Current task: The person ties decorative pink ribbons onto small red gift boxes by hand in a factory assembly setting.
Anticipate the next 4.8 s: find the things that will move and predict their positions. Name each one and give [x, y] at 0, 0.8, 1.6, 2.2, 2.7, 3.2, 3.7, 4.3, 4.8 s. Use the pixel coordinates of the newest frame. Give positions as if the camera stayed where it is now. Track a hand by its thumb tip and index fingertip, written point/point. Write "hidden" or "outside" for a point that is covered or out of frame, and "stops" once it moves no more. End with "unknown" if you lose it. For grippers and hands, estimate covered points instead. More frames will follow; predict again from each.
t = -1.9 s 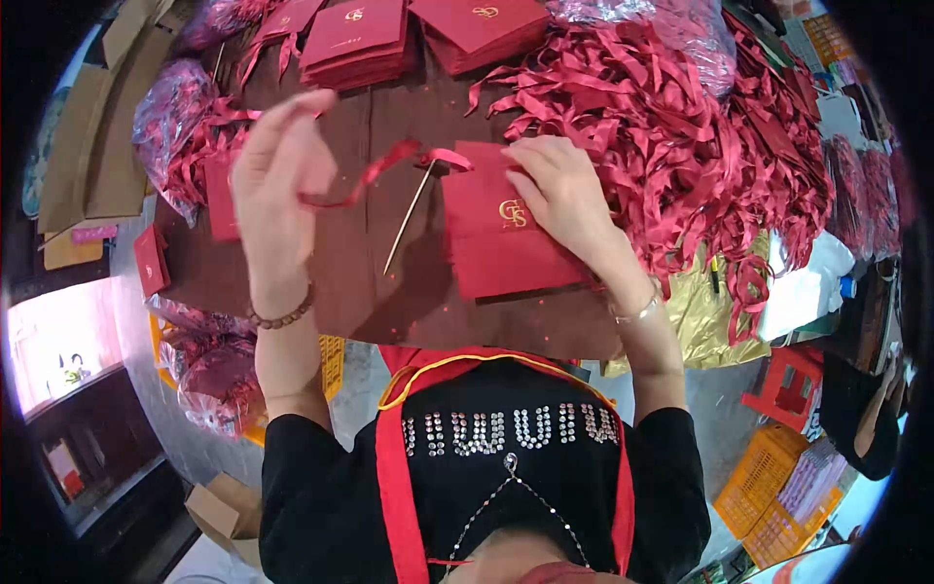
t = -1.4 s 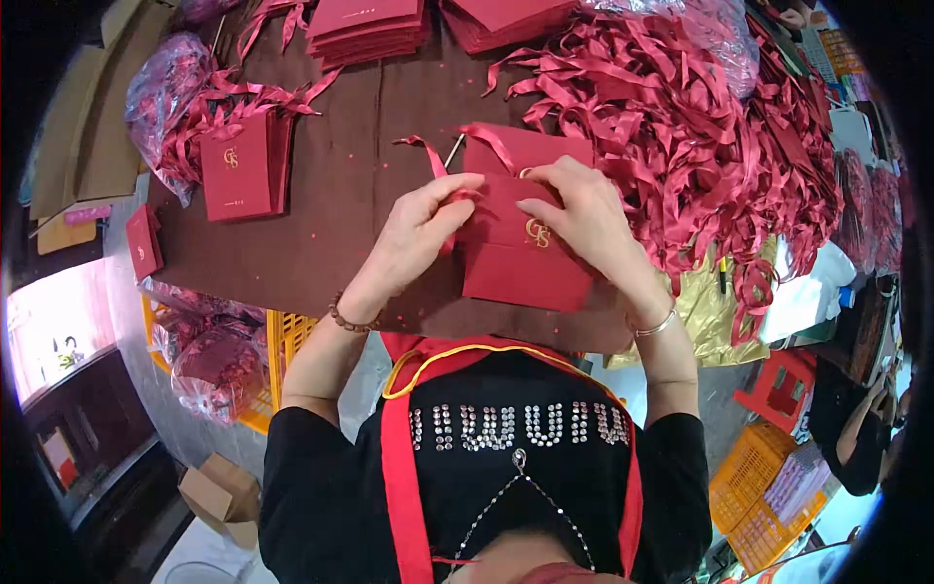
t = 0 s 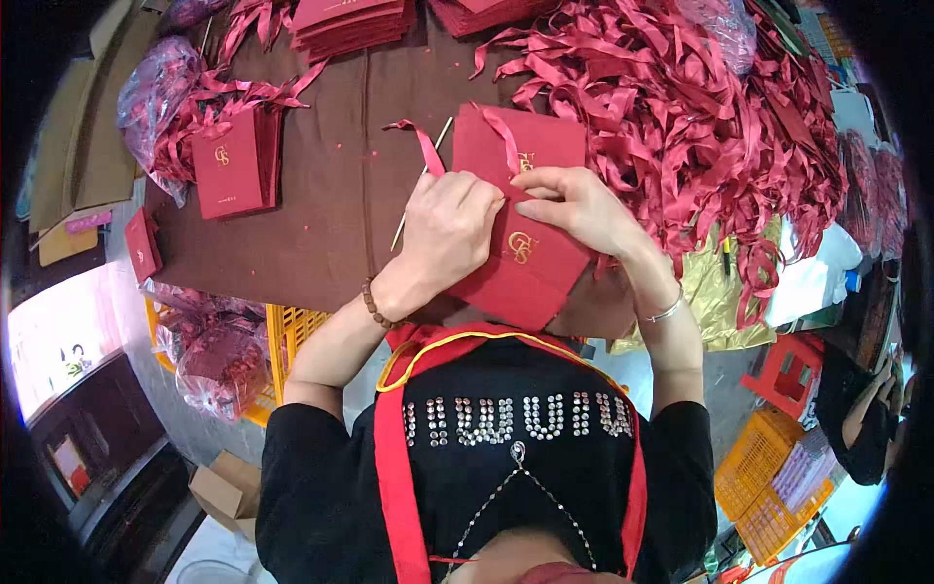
red paper gift bag with gold logo: [518, 258] [521, 270] [500, 283] [510, 294] [506, 296] [502, 285] [510, 266] [504, 267] [499, 256]
pink satin ribbon: [432, 158] [432, 169] [429, 163] [434, 276] [434, 281] [481, 222] [504, 182] [437, 209] [422, 200]
left hand: [496, 203]/[491, 202] [496, 224]/[493, 227] [485, 217]/[480, 212] [490, 265]/[481, 255] [486, 257]/[488, 257] [490, 137]/[491, 144] [487, 215]/[496, 197] [413, 232]/[420, 204] [377, 225]/[390, 200]
right hand: [522, 210]/[510, 187] [523, 235]/[510, 217] [508, 252]/[505, 233] [521, 279]/[516, 263] [506, 285]/[493, 269] [515, 257]/[500, 240] [524, 220]/[509, 204] [503, 218]/[497, 200] [526, 192]/[517, 174]

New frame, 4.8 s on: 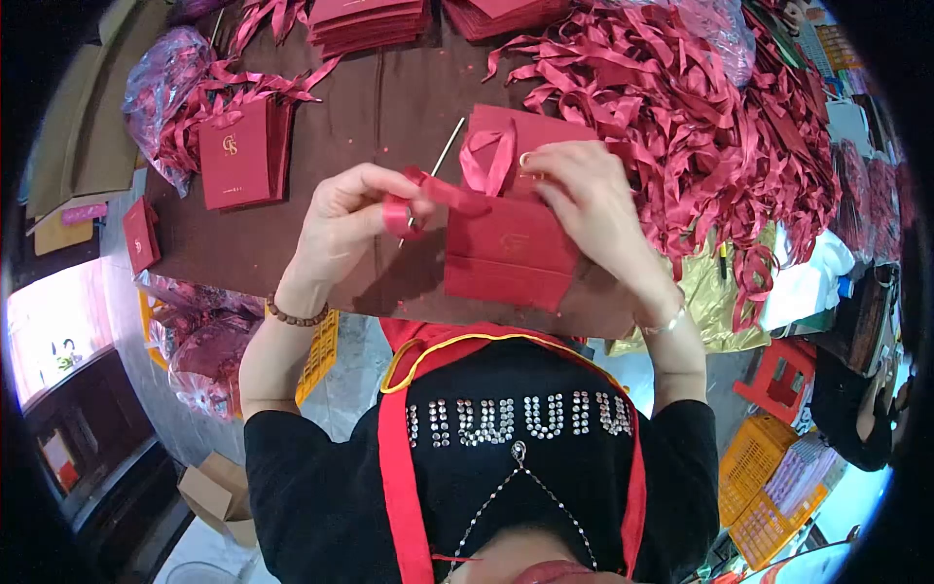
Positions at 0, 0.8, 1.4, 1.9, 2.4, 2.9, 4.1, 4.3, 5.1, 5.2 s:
red paper gift bag with gold logo: [512, 251] [540, 257] [526, 264] [513, 281] [520, 283] [525, 285] [538, 294] [539, 301] [535, 313] [537, 314]
pink satin ribbon: [442, 191] [455, 241] [451, 235] [453, 238] [490, 196] [469, 200] [440, 240] [442, 250] [419, 236] [420, 234]
left hand: [396, 214]/[411, 190] [487, 193]/[487, 202] [516, 222]/[505, 221] [515, 238]/[507, 235] [506, 212]/[503, 202] [524, 265]/[526, 250] [533, 266]/[536, 260] [542, 279]/[543, 269] [537, 274]/[549, 250] [544, 268]/[547, 251]
right hand: [540, 190]/[533, 172] [565, 238]/[570, 201] [569, 245]/[561, 210] [556, 258]/[549, 239] [566, 242]/[549, 239] [565, 247]/[550, 234] [561, 262]/[556, 246] [565, 271]/[560, 257] [562, 282]/[560, 262] [565, 284]/[562, 263]

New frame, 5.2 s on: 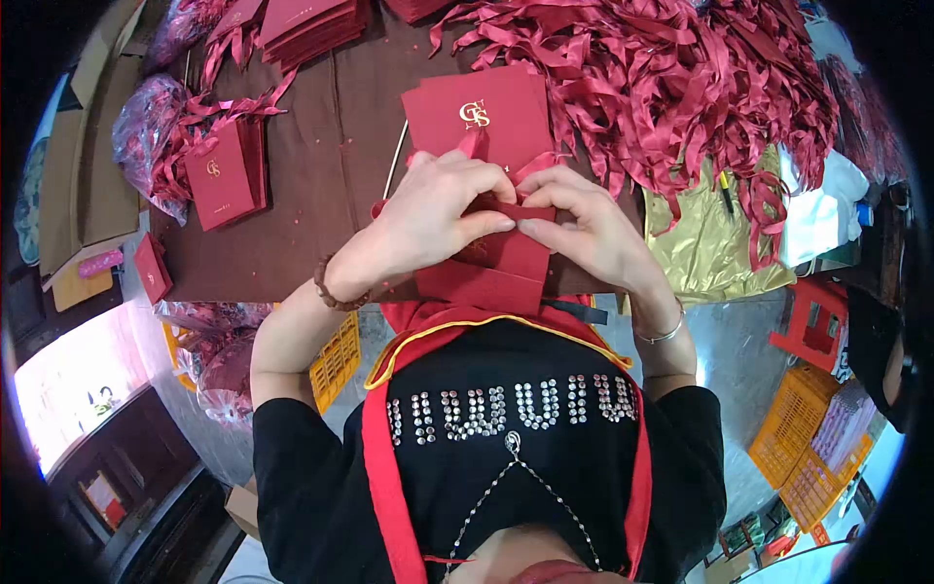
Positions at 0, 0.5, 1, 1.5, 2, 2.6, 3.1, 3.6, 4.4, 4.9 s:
red paper gift bag with gold logo: [485, 258] [468, 262] [460, 265] [468, 237] [409, 142] [204, 178] stops
pink satin ribbon: [384, 210] [407, 232] [477, 261] [486, 204] [469, 87] [196, 144] [196, 144] hidden hidden hidden
red paper gift bag with gold logo: [479, 123] [479, 123] [479, 123] [479, 123] [479, 123] [479, 123] [479, 123] [494, 144] [549, 214] [552, 232]
left hand: [501, 216]/[501, 197] [500, 209]/[489, 225] [493, 88]/[501, 102] [454, 21]/[467, 3] [349, 178]/[357, 137] [236, 190]/[219, 168] [388, 133]/[373, 106] [449, 154]/[419, 110] [492, 203]/[492, 174] [520, 47]/[522, 37]
right hand: [529, 230]/[523, 208] [512, 238]/[513, 212] [503, 246]/[502, 236] [526, 219]/[525, 203] [527, 129]/[530, 93] [541, 138]/[532, 120] [535, 159]/[549, 119] [544, 190]/[561, 141] [571, 181]/[574, 160] [570, 203]/[580, 182]

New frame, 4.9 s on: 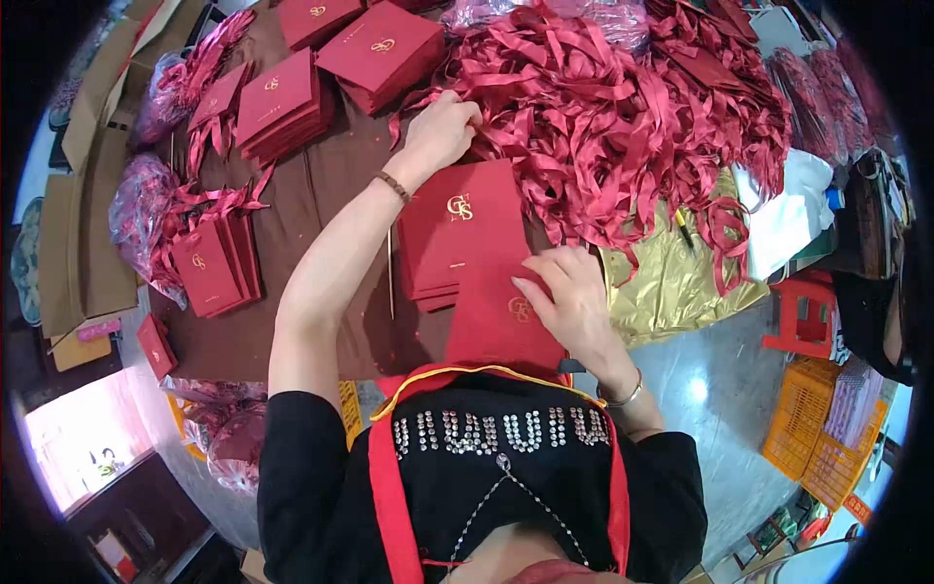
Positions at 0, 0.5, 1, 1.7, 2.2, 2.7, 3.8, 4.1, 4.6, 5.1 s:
red paper gift bag with gold logo: [508, 314] [501, 312] [484, 313] [479, 300] [477, 306] [474, 306] [473, 316] stops
pink satin ribbon: [464, 117] [411, 115] [346, 272] [353, 296] [381, 255] [372, 277] [382, 251] [375, 244] [375, 249] [382, 252]
left hand: [470, 131]/[472, 120] [401, 97]/[400, 103] [328, 273]/[327, 262] [366, 208]/[360, 206] [438, 272]/[441, 261] [447, 263]/[444, 258] [446, 287]/[446, 280] [440, 268]/[439, 266] [450, 274]/[448, 274] [458, 291]/[458, 281]
right hand: [524, 283]/[530, 264] [509, 282]/[519, 264] [501, 288]/[513, 274] [503, 253]/[494, 247] [496, 256]/[487, 248] [480, 268]/[473, 251] [482, 283]/[465, 262] [489, 278]/[473, 262] [487, 282]/[471, 264] [490, 287]/[472, 266]

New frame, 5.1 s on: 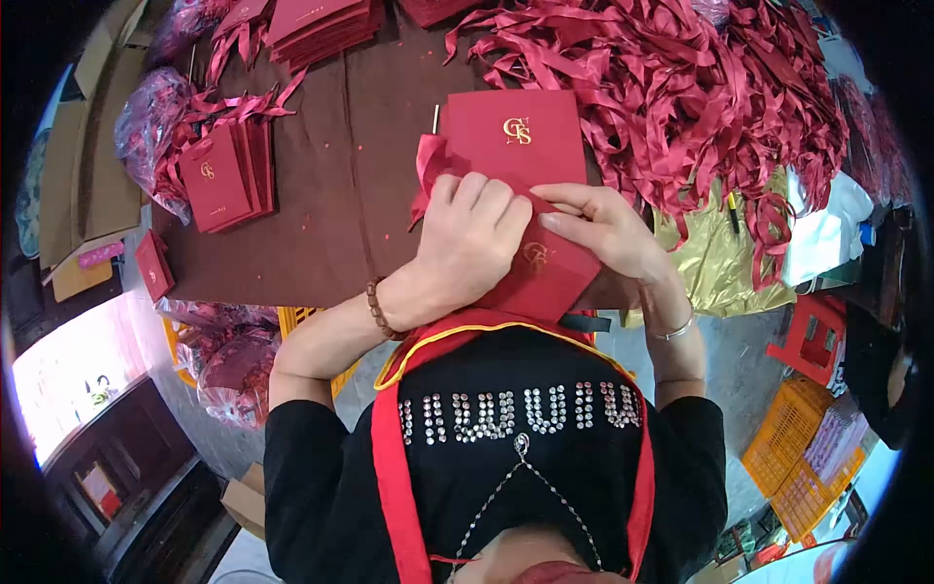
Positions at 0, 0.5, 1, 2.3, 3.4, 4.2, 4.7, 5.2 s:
red paper gift bag with gold logo: [527, 260] [514, 264] [498, 276] [508, 258] [499, 261] [496, 263] [495, 265] [510, 240]
pink satin ribbon: [430, 164] [485, 214] [432, 235] [455, 213] [484, 183] [499, 195] [443, 224] [440, 178]
left hand: [512, 221]/[515, 210] [495, 190]/[490, 185] [482, 233]/[484, 233] [385, 229]/[404, 208] [480, 227]/[482, 214] [478, 253]/[522, 224] [528, 287]/[541, 267] [492, 228]/[495, 215]
right hand: [547, 224]/[528, 197] [532, 225]/[533, 211] [516, 252]/[517, 232] [529, 218]/[511, 191] [521, 242]/[527, 221] [545, 234]/[544, 216] [548, 240]/[546, 222] [569, 211]/[564, 203]

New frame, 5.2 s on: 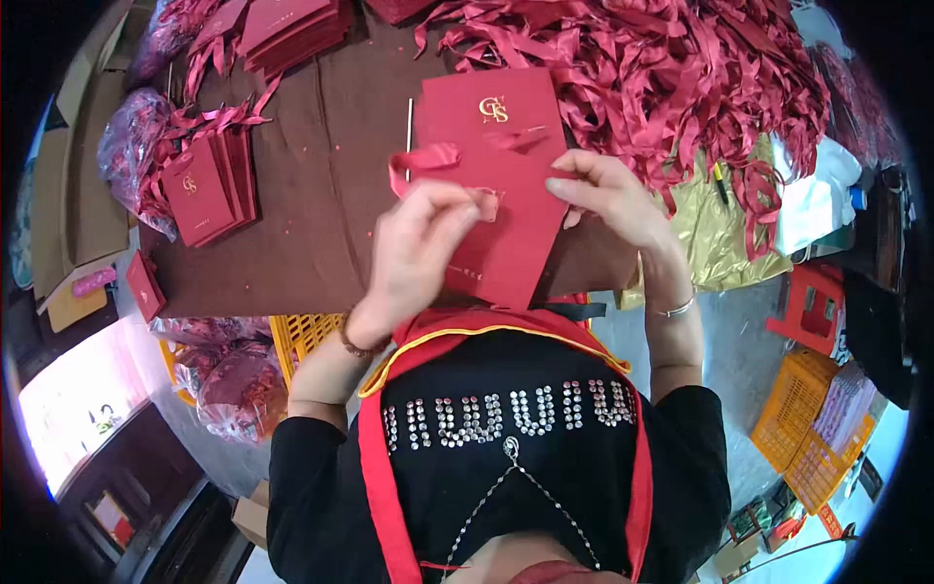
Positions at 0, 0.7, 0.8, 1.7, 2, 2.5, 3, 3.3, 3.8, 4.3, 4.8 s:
red paper gift bag with gold logo: [492, 223] [475, 245] [478, 244] [481, 250] [483, 259] [468, 266] [453, 278] [455, 276] [460, 255] [467, 253] [481, 220]
pink satin ribbon: [413, 164] [390, 200] [391, 202] [397, 217] [404, 221] [465, 201] [403, 254] [412, 241] [430, 222] [470, 266] [497, 189]
left hand: [470, 210]/[473, 196] [470, 201]/[474, 190] [481, 200]/[477, 191] [484, 217]/[487, 211] [495, 231]/[494, 223] [479, 224]/[477, 197] [465, 229]/[452, 238] [466, 223]/[468, 225] [480, 174]/[479, 178] [468, 72]/[469, 81] [469, 55]/[449, 77]
right hand: [549, 188]/[544, 182] [523, 200]/[515, 196] [523, 200]/[516, 194] [523, 211]/[517, 208] [527, 220]/[518, 217] [512, 230]/[504, 223] [491, 246]/[499, 226] [485, 238]/[491, 217] [506, 209]/[498, 196] [524, 217]/[519, 207] [550, 198]/[548, 189]

